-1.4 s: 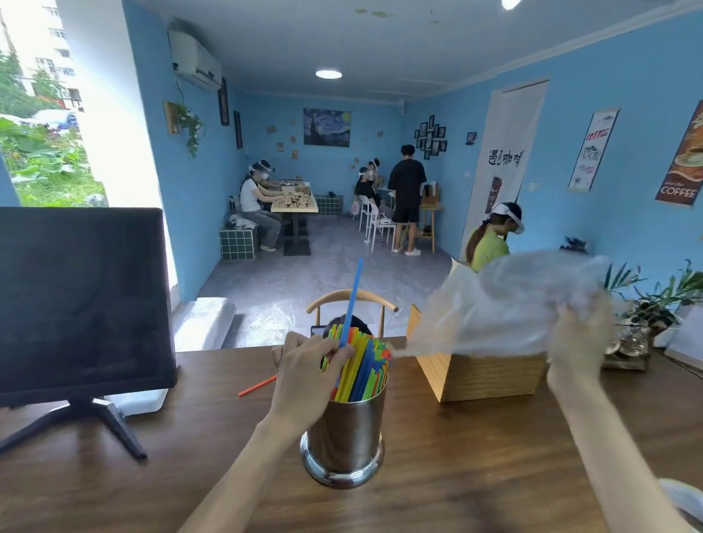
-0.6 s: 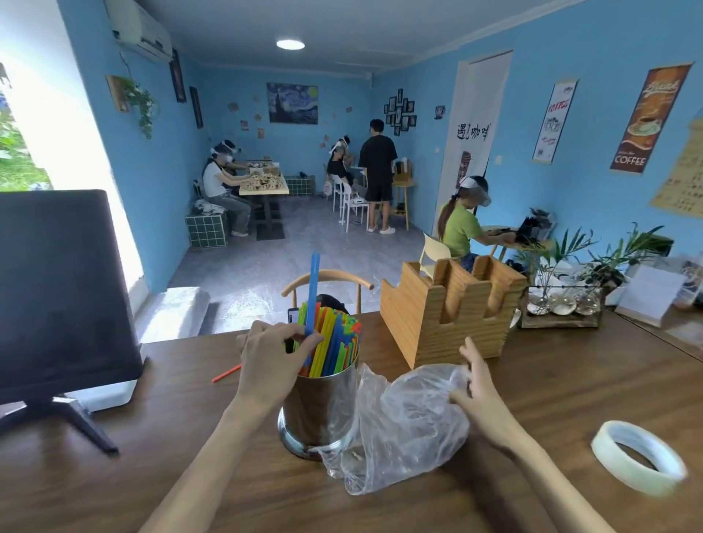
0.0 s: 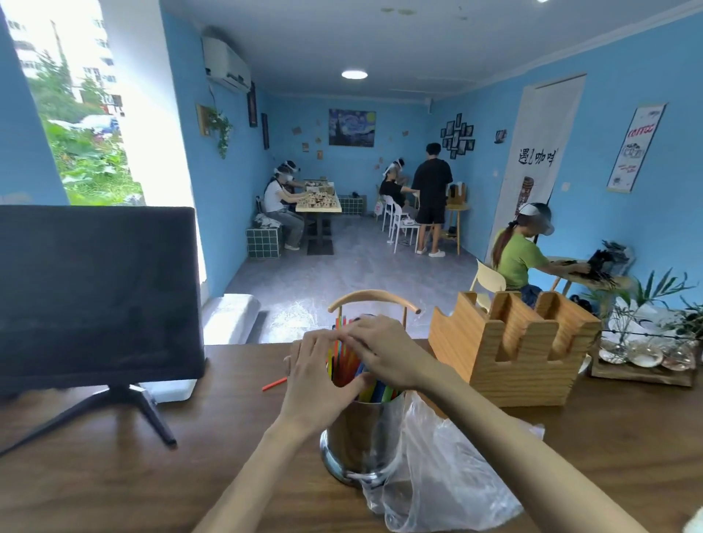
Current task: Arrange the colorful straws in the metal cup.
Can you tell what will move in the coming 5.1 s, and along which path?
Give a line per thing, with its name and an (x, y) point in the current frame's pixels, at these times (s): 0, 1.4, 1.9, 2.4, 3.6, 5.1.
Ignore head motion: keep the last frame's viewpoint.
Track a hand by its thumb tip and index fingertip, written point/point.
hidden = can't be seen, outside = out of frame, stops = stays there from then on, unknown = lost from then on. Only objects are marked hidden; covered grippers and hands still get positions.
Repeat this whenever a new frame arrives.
metal cup: (362, 437) hidden hidden (313, 491) (313, 491) (321, 498)
bunch of colorful straws: (358, 366) hidden hidden (323, 420) (323, 420) (322, 407)
red straw: (276, 384) (276, 384) (276, 384) (276, 384) (280, 301) hidden

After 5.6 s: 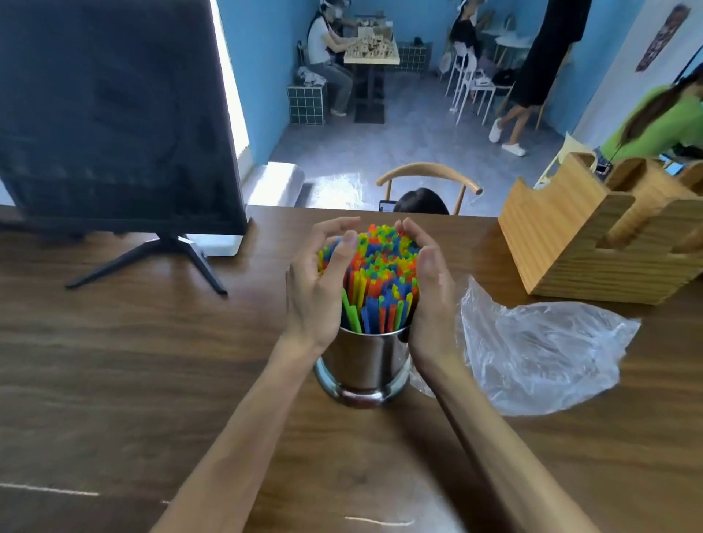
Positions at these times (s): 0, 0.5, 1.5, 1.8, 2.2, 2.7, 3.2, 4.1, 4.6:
blue straw: hidden hidden hidden hidden hidden (435, 172) (317, 159) hidden hidden
left hand: (350, 234)/(354, 226) (371, 225)/(382, 227) (372, 242)/(376, 240) (383, 240)/(388, 243) (384, 226)/(393, 226) (402, 229)/(401, 229) (299, 114)/(307, 101) (363, 263)/(364, 257) (363, 289)/(388, 257)
right hand: (421, 240)/(403, 223) (419, 236)/(402, 216) (403, 257)/(402, 250) (400, 255)/(402, 251) (392, 236)/(399, 237) (479, 93)/(494, 95) (377, 269)/(379, 253) (392, 266)/(390, 260) (420, 240)/(395, 250)

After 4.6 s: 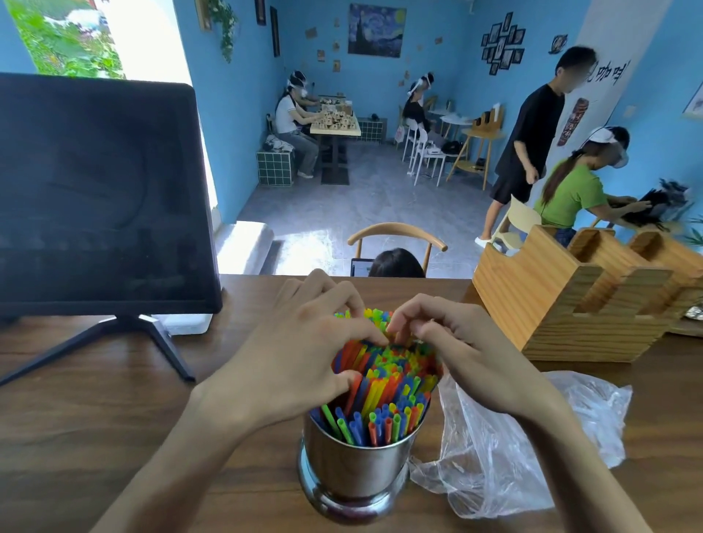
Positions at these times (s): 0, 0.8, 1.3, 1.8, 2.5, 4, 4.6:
pair of red and yellow straws: hidden hidden (350, 246) (399, 263) (383, 333) hidden hidden
pair of yellow straws: hidden hidden hidden hidden hidden (431, 271) (375, 311)
left hand: (359, 382)/(385, 343) (377, 354)/(385, 323) (340, 178)/(330, 139) (317, 275)/(312, 256) (351, 348)/(359, 322) (328, 281)/(320, 270) (350, 306)/(352, 308)
right hand: (419, 326)/(393, 338) (408, 322)/(382, 329) (371, 322)/(355, 296) (508, 260)/(487, 262) (377, 316)/(391, 270) (498, 265)/(466, 261) (358, 296)/(374, 231)

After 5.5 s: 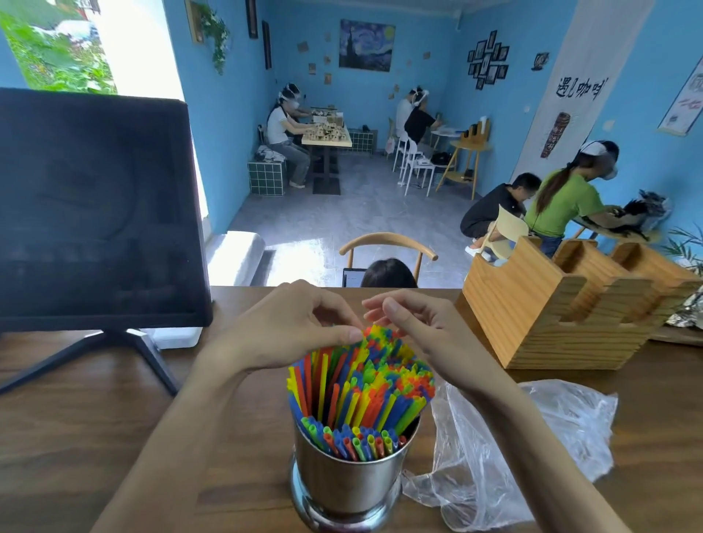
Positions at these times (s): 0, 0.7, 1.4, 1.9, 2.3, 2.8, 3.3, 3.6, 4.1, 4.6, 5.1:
green straw: hidden (342, 227) (397, 301) hidden hidden hidden hidden hidden hidden hidden hidden
pair of green straws: hidden hidden hidden hidden hidden (339, 353) (332, 222) (422, 266) (373, 325) hidden hidden
left hand: (362, 329)/(365, 331) (291, 143)/(277, 134) (351, 338)/(348, 327) (347, 327)/(361, 320) (348, 351)/(367, 327) (356, 330)/(363, 323) (287, 165)/(274, 136) (333, 302)/(325, 296) (338, 333)/(348, 312) (344, 340)/(345, 333) (333, 252)/(345, 235)
right hand: (387, 303)/(367, 308) (382, 285)/(369, 278) (403, 257)/(434, 217) (375, 309)/(363, 338) (420, 280)/(384, 308) (404, 286)/(377, 312) (382, 301)/(372, 293) (507, 243)/(484, 245) (363, 295)/(371, 250) (373, 301)/(351, 326) (389, 288)/(362, 285)

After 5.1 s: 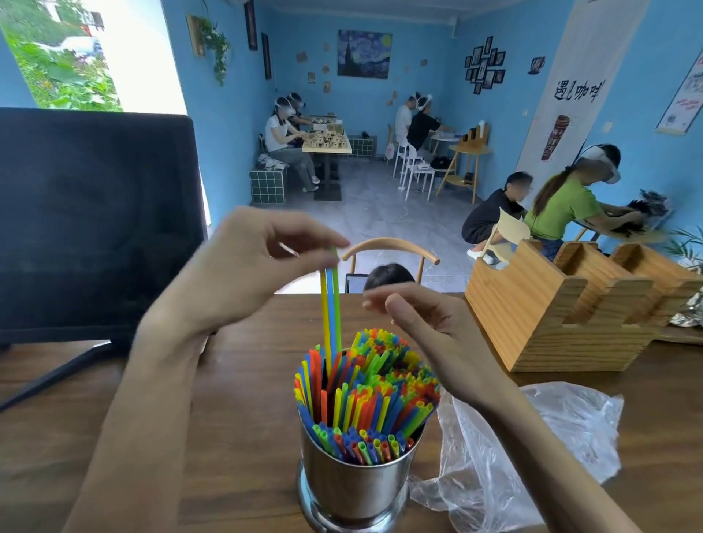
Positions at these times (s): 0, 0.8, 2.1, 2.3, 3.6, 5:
bunch of green, blue and yellow straws: (331, 313) (407, 263) hidden hidden hidden hidden
small bunch of green and yellow straws: hidden hidden hidden hidden (381, 312) (354, 358)
left hand: (337, 260)/(348, 244) (318, 319)/(318, 302) (348, 341)/(369, 320) (363, 333)/(376, 313) (392, 325)/(395, 291) (383, 315)/(390, 299)
right hand: (392, 295)/(366, 291) (461, 233)/(442, 234) (386, 327)/(382, 320) (386, 351)/(374, 337) (367, 294)/(382, 284) (360, 341)/(366, 328)

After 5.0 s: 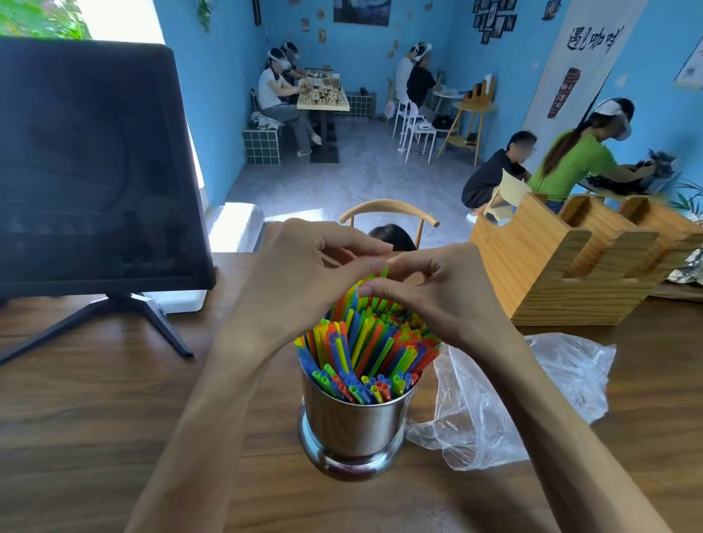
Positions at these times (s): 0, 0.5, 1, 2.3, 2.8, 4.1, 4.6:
small bunch of green and yellow straws: (354, 302) (354, 265) (354, 225) hidden hidden hidden hidden

